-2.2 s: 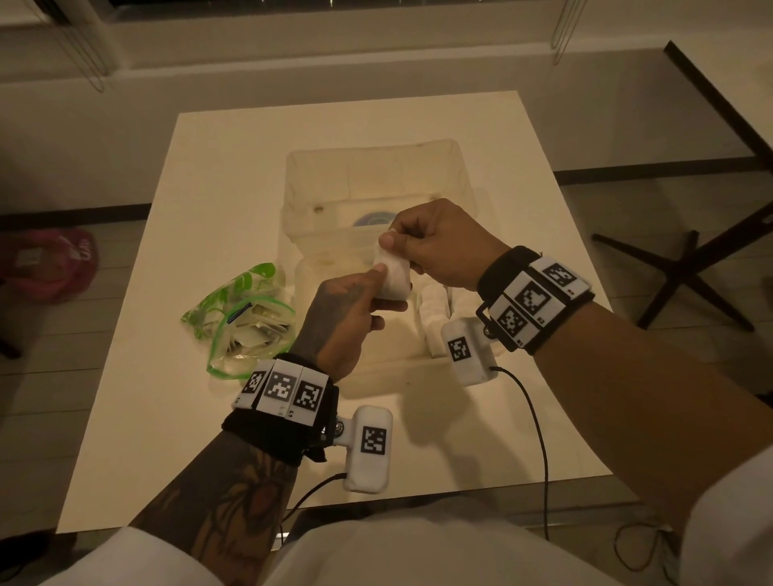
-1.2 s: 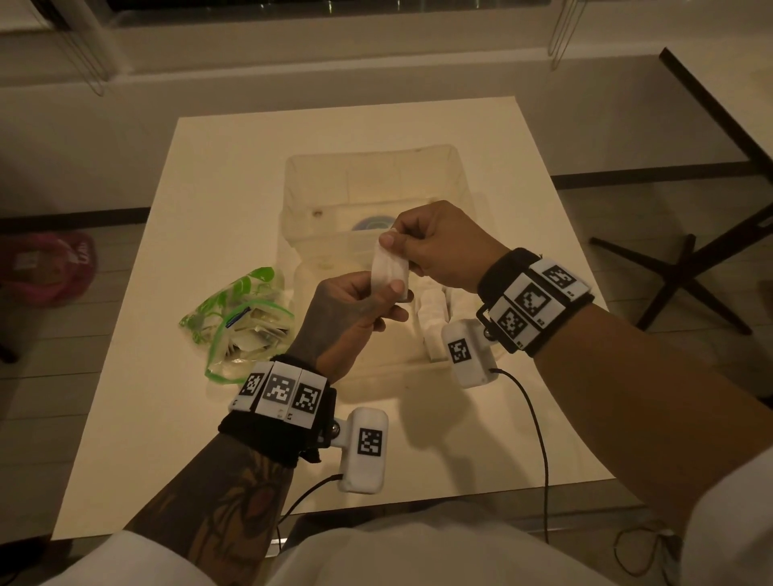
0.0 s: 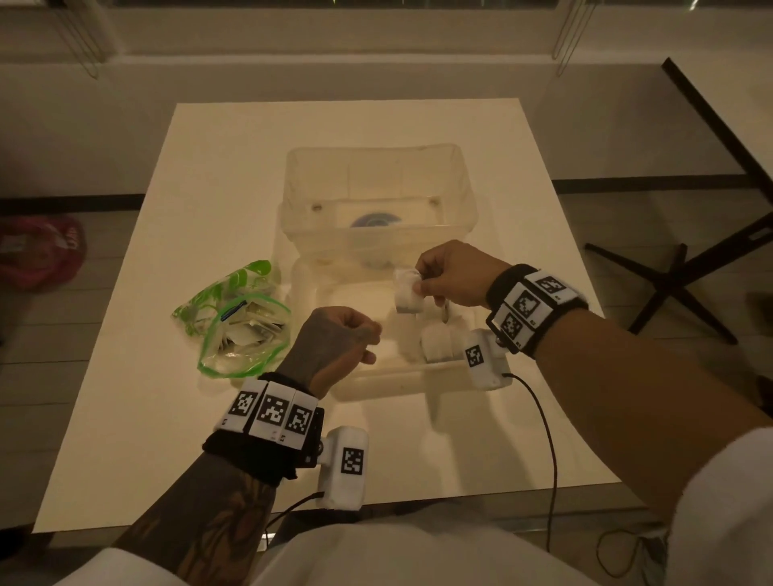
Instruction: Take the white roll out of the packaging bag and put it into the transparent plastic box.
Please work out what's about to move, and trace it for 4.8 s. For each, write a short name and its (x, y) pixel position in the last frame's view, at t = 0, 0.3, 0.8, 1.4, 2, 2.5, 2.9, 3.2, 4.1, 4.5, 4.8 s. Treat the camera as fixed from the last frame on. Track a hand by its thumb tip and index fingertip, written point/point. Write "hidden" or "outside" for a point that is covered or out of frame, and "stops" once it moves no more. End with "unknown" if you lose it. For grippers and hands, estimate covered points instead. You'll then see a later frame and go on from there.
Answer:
white roll: (407, 291) (394, 285) (400, 277) (397, 275) (394, 273) hidden hidden hidden hidden hidden hidden
white roll: hidden hidden hidden hidden hidden hidden hidden (322, 300) (374, 257) (377, 266) (379, 278)
left hand: (376, 321)/(377, 327) (384, 336)/(377, 348) (382, 335)/(376, 352) (385, 334)/(378, 353) (334, 311)/(335, 321) (252, 339)/(243, 328) (253, 321)/(253, 328) (317, 295)/(302, 297) (370, 275)/(360, 277) (360, 267)/(374, 272) (373, 260)/(392, 282)
right hand: (416, 287)/(420, 290) (400, 283)/(403, 282) (405, 271)/(422, 270) (398, 264)/(414, 264) (402, 277)/(409, 291) (367, 298)/(372, 310) (352, 296)/(356, 306) (318, 288)/(315, 283) (377, 231)/(376, 242) (380, 239)/(378, 252) (376, 247)/(373, 259)

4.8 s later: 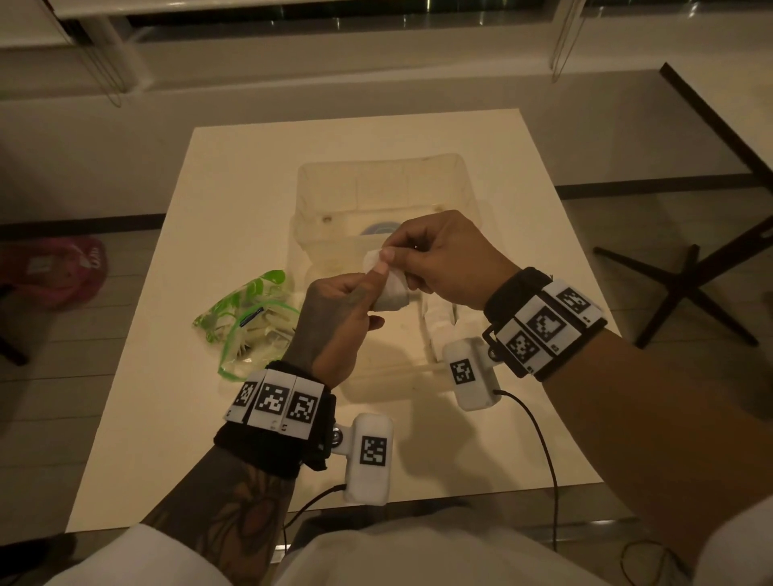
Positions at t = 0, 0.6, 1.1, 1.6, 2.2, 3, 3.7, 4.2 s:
white roll: (388, 279) (389, 276) (393, 283) (393, 280) (384, 273) (388, 281) (408, 296) (409, 295)
left hand: (381, 262)/(400, 282) (404, 279)/(419, 295) (399, 278)/(418, 293) (390, 274)/(414, 288) (367, 264)/(395, 273) (395, 294)/(393, 295) (366, 347)/(362, 357) (367, 344)/(360, 360)
right hand: (384, 251)/(381, 262) (393, 253)/(389, 263) (390, 254)/(390, 264) (390, 251)/(390, 260) (406, 240)/(370, 231) (397, 256)/(396, 260) (413, 286)/(412, 287) (409, 276)/(417, 268)

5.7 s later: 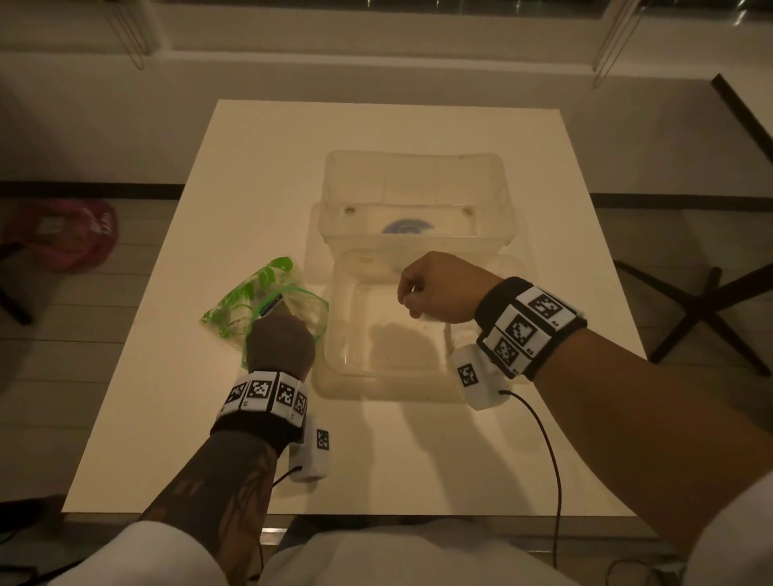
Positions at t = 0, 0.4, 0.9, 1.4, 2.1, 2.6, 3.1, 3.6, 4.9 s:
white roll: hidden hidden (353, 317) (431, 266) (436, 264) (441, 276) (435, 274) (435, 272) (432, 286)
left hand: (293, 315)/(291, 323) (300, 307)/(289, 317) (341, 304)/(353, 326) (416, 282)/(403, 282) (439, 269)/(442, 274) (443, 268)/(456, 275) (443, 271)/(450, 281) (441, 283)/(450, 294) (418, 296)/(421, 287)
right hand: (407, 296)/(400, 305) (392, 299)/(389, 308) (363, 284)/(358, 272) (434, 245)/(435, 257) (442, 247)/(440, 258) (444, 247)/(440, 253) (440, 244)/(436, 250) (433, 247)/(431, 252) (430, 261)/(428, 262)

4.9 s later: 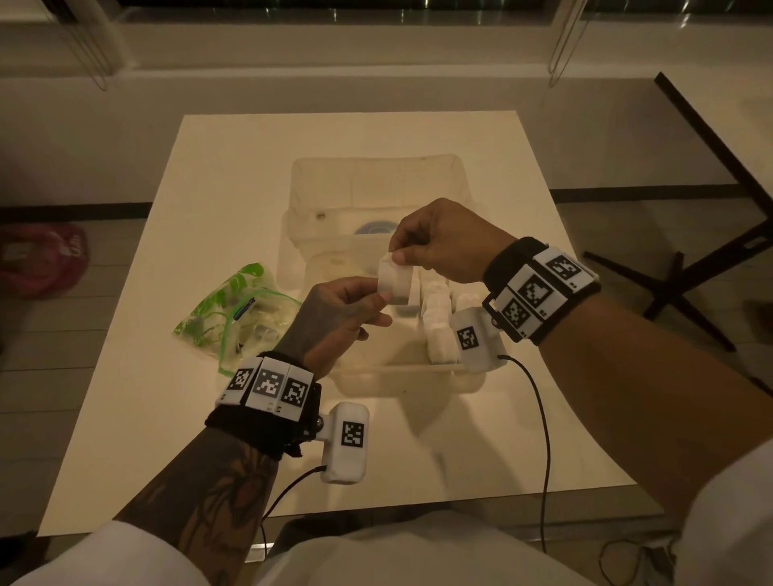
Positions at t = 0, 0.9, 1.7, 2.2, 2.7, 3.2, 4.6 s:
left hand: (384, 291)/(387, 282) (334, 307)/(337, 320) (284, 312)/(290, 328) (284, 349)/(273, 346) (271, 336)/(271, 344) (274, 336)/(268, 350) (387, 282)/(388, 283)
right hand: (394, 257)/(391, 258) (414, 290)/(417, 284) (413, 279)/(412, 282) (390, 289)/(394, 291) (384, 296)/(391, 301) (391, 295)/(387, 303) (388, 267)/(387, 250)

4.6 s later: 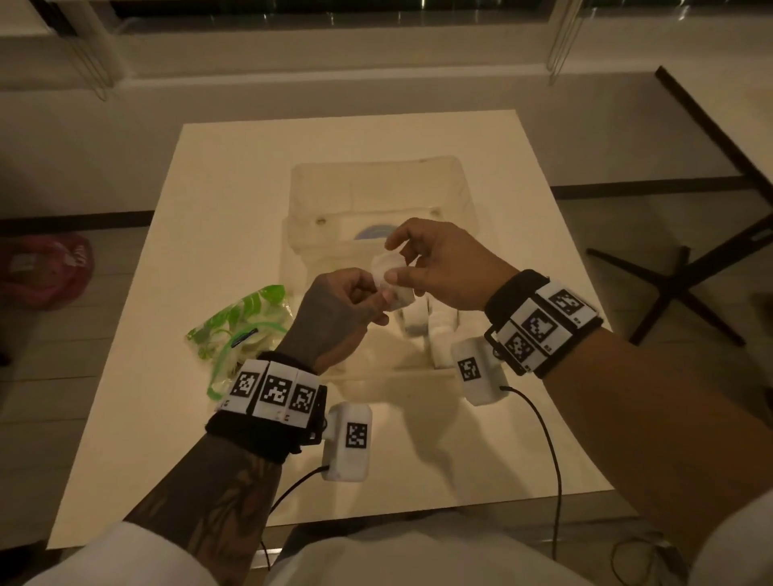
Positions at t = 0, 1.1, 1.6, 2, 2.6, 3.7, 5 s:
white roll: (391, 280) (395, 299) (400, 308) (402, 306) (401, 310) (403, 307) (411, 327)
left hand: (388, 288)/(389, 289) (377, 280)/(394, 288) (410, 295)/(415, 314) (415, 314)/(419, 322) (409, 319)/(415, 322) (359, 304)/(370, 310) (284, 346)/(290, 362)
right hand: (389, 273)/(387, 256) (402, 270)/(397, 276) (403, 281)/(397, 287) (400, 283)/(398, 289) (401, 281)/(399, 287) (403, 288)/(402, 289) (414, 314)/(417, 317)

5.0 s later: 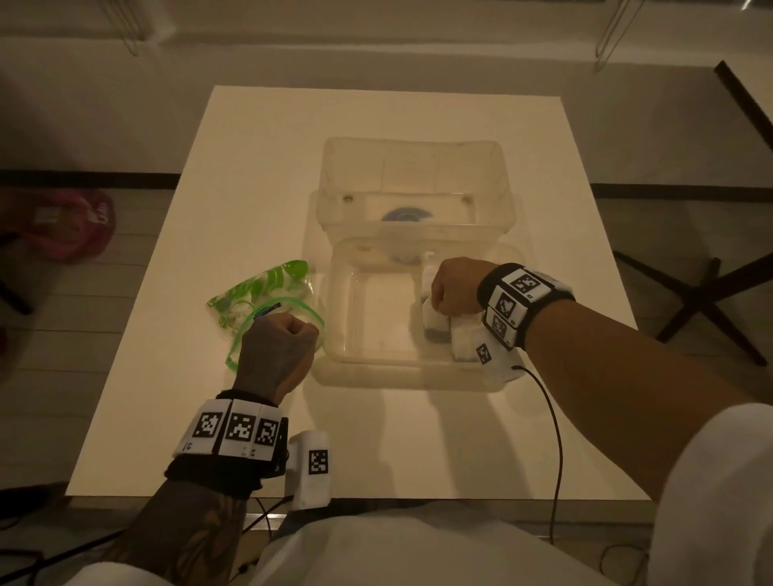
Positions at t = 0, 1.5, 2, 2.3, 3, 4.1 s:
white roll: hidden hidden (398, 290) (412, 277) (428, 270) (426, 261)
clear zip bag with green print: (265, 307) (280, 327) (272, 325) stops
left hand: (306, 324)/(311, 340) (273, 297)/(278, 297) (387, 258)/(375, 232) (406, 275)/(410, 273) (424, 280)/(418, 284) (423, 254)/(433, 263)
right hand: (438, 303)/(441, 307) (403, 290)/(406, 294) (390, 269)/(393, 274) (413, 263)/(415, 259) (437, 245)/(434, 254) (428, 242)/(428, 245)

